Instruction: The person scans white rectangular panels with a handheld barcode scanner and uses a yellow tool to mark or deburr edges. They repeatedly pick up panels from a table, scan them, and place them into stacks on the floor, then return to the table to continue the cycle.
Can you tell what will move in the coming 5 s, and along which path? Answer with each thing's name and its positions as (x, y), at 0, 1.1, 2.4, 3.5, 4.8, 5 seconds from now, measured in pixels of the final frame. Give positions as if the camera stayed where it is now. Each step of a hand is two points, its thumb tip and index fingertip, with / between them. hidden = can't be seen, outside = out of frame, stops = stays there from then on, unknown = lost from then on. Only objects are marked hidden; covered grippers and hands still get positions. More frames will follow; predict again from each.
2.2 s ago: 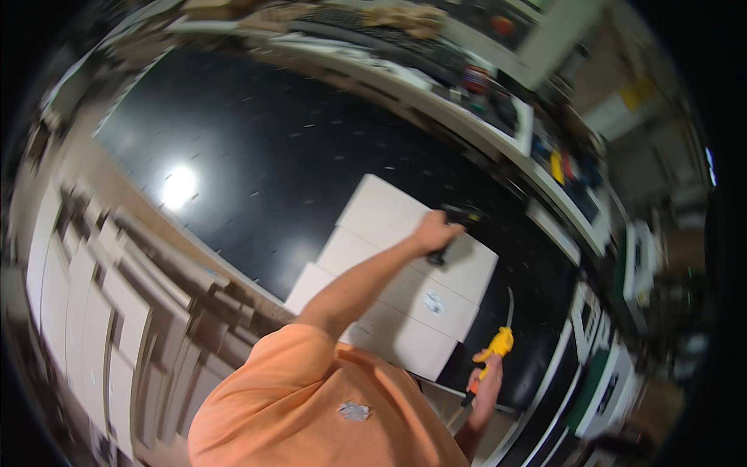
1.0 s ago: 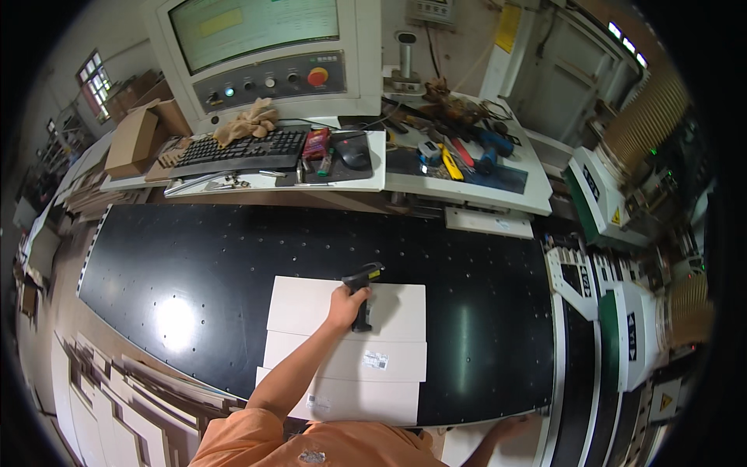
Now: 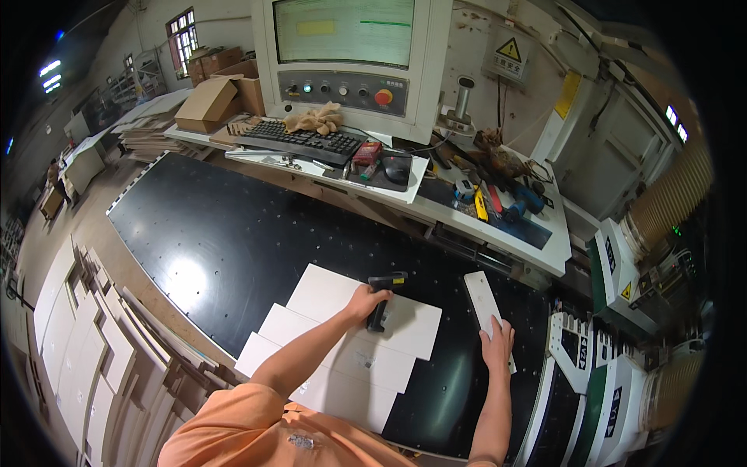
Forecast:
black handheld barcode scanner: (382, 295) (298, 329) (274, 351) hidden hidden hidden
narrow white panel with two holes: (488, 318) (325, 341) (310, 367) hidden outside outside
wide white panel: (360, 308) (492, 297) (533, 294) hidden hidden hidden
left hand: (392, 294)/(388, 300) (299, 329)/(304, 325) (275, 354)/(284, 357) unknown
right hand: (482, 332)/(494, 315) (464, 311)/(481, 301) (515, 319)/(531, 309) outside outside outside

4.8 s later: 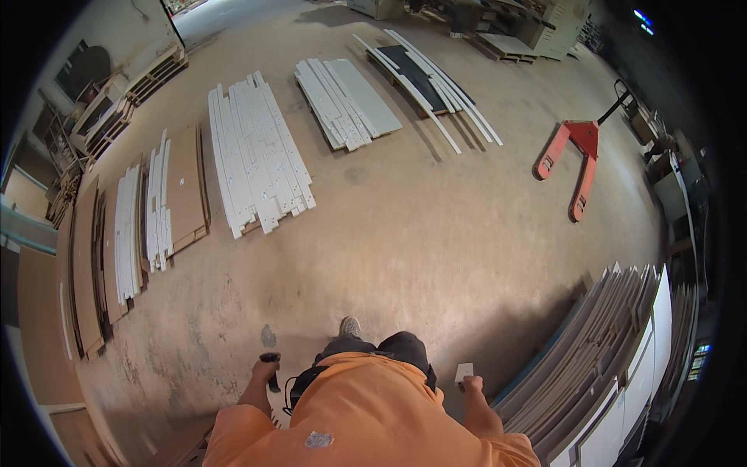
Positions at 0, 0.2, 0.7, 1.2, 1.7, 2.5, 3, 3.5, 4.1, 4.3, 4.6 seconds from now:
black handheld barcode scanner: (271, 368) (289, 259) (292, 234) (294, 201) (314, 142) (510, 210) (550, 322) (552, 419) outside outside outside
narrow white panel with two holes: (465, 374) (465, 343) (445, 198) (393, 122) (377, 108) hidden hidden hidden hidden hidden hidden
left hand: (279, 366)/(273, 368) (297, 262)/(289, 269) (300, 235)/(291, 243) (301, 202)/(296, 208) (317, 143)/(310, 146) (500, 202)/(503, 199) (544, 324)/(541, 319) (546, 422)/(543, 420) outside outside outside
right hand: (467, 376)/(462, 379) (464, 355)/(461, 357) (450, 217)/(451, 221) (401, 137)/(402, 140) (395, 142)/(397, 145) (417, 316)/(414, 316) (380, 263)/(373, 264) (392, 343)/(392, 341) outside outside (323, 452)/(323, 448)

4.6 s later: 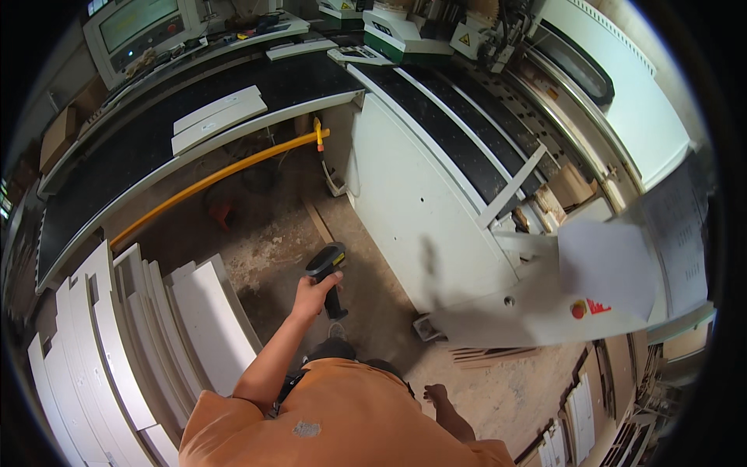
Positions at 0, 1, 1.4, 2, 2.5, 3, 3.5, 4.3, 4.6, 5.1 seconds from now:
black handheld barcode scanner: (328, 271) (198, 155) (209, 122) (220, 89) (203, 100) (187, 125) (181, 145) stops
wide white panel: (301, 48) (301, 48) (301, 48) (268, 79) (241, 87) (181, 106) (178, 113) stops
white rectangular panel: (216, 109) (216, 109) (216, 109) (216, 109) (216, 109) (216, 109) (266, 69) (302, 47) stops
left hand: (338, 273)/(336, 282) (205, 150)/(205, 152) (214, 119)/(216, 125) (226, 87)/(223, 99) (208, 96)/(207, 107) (189, 120)/(197, 124) (180, 141)/(186, 147) (176, 146)/(183, 151) stops
right hand: (425, 386)/(424, 391) (284, 97)/(285, 96) (263, 82)/(263, 73) (275, 74)/(282, 62) (273, 71)/(277, 73) (212, 109)/(209, 112) (265, 82)/(259, 77) (289, 62)/(303, 55) (305, 60)/(315, 54) (308, 61)/(313, 59)

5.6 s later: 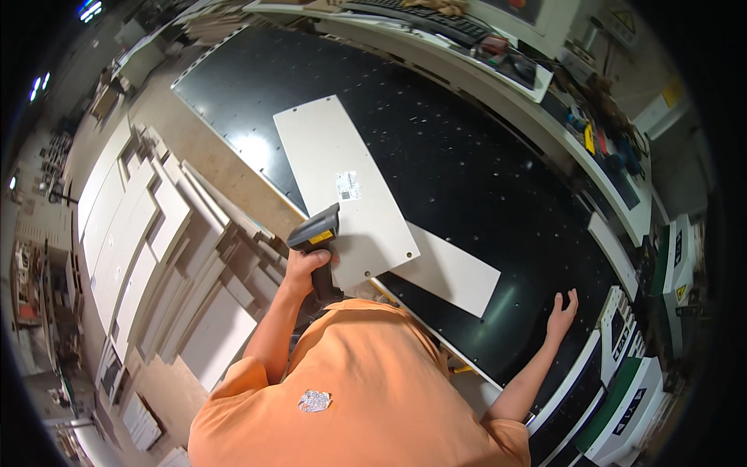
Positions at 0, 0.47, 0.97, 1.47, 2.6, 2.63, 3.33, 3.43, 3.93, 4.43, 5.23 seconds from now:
black handheld barcode scanner: (316, 242) (225, 369) (215, 447) outside outside outside outside outside outside (217, 460) (262, 398)
wide white panel: (343, 190) (208, 305) (179, 440) (204, 448) outside outside outside outside hidden hidden hidden
left hand: (321, 255)/(327, 236) (240, 389)/(237, 359) (221, 451)/(212, 439) outside outside outside outside outside outside outside/(222, 465) (263, 409)/(265, 405)
right hand: (560, 295)/(571, 290) (409, 273)/(409, 257) (216, 421)/(219, 411) (208, 433)/(213, 430) outside outside outside outside (250, 450)/(253, 451) (298, 458)/(301, 459) (338, 424)/(339, 424)

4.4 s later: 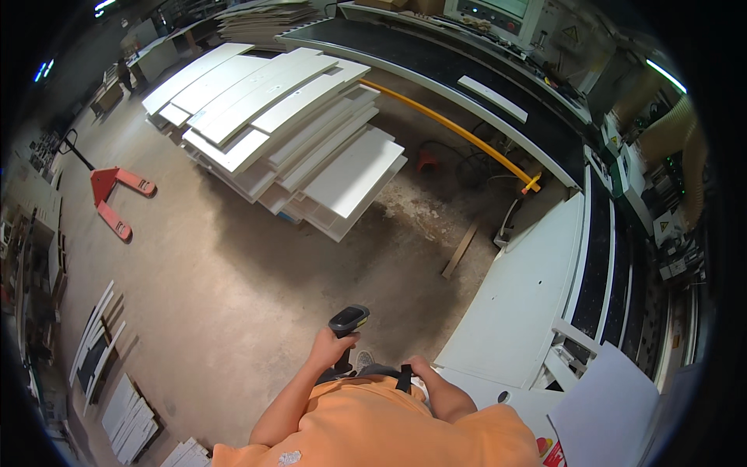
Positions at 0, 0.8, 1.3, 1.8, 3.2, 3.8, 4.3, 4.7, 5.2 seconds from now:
black handheld barcode scanner: (348, 325) (428, 188) (452, 138) (485, 93) (481, 94) (467, 81) (465, 79) (474, 89) (505, 112)
yellow air blow gun: (530, 186) (530, 186) (531, 184) (550, 182) (538, 145) (548, 138) (561, 214) hidden hidden
white rectangular panel: hidden hidden hidden hidden hidden (563, 53) (563, 53) (563, 53) (553, 68)
left hand: (355, 336)/(352, 337) (433, 192)/(427, 200) (459, 141)/(455, 148) (489, 96)/(486, 100) (482, 96)/(479, 100) (469, 83)/(466, 87) (467, 81)/(464, 86) (477, 91)/(474, 95) (507, 114)/(502, 118)
right hand: (404, 364)/(407, 366) (446, 296)/(443, 301) (511, 211)/(520, 220) (548, 208)/(543, 209) (533, 159)/(523, 166) (550, 148)/(539, 152) (566, 210)/(560, 211) (558, 213)/(556, 219) (535, 112)/(543, 112)

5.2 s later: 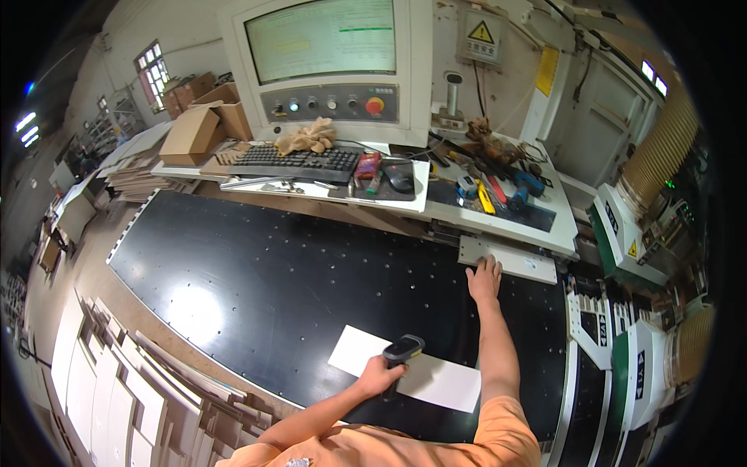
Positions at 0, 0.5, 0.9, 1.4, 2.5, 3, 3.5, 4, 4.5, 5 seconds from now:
black handheld barcode scanner: (402, 353) (375, 304) (331, 306) (327, 304) (315, 333) (367, 351) (384, 395) (237, 400) (130, 401) (211, 464)
white rectangular panel: (508, 259) (431, 310) (369, 314) (367, 306) (355, 318) (353, 319) (353, 319) (344, 342) (341, 377) (301, 408)
white rectangular panel: (405, 369) (418, 374) (445, 357) (489, 327) (539, 280) (555, 275) (550, 277) (538, 304) hidden hidden
long white panel: (119, 437) (119, 437) (119, 437) (119, 437) (119, 437) (119, 437) (119, 437) (119, 437) (126, 427) (154, 462)
left hand: (404, 368)/(399, 366) (381, 313)/(385, 316) (338, 311)/(339, 314) (333, 310)/(336, 312) (322, 336)/(324, 339) (367, 361)/(365, 361) (382, 411)/(372, 405) (250, 408)/(249, 404) (124, 393)/(132, 393) (218, 466)/(218, 462)
right hand: (470, 271)/(485, 258) (375, 366)/(390, 332) (415, 386)/(414, 364) (441, 365)/(472, 344) (486, 287)/(514, 282) (525, 281)/(538, 282) (499, 278)/(514, 277) (362, 355)/(360, 320) (357, 392)/(374, 363) (215, 437)/(218, 431)

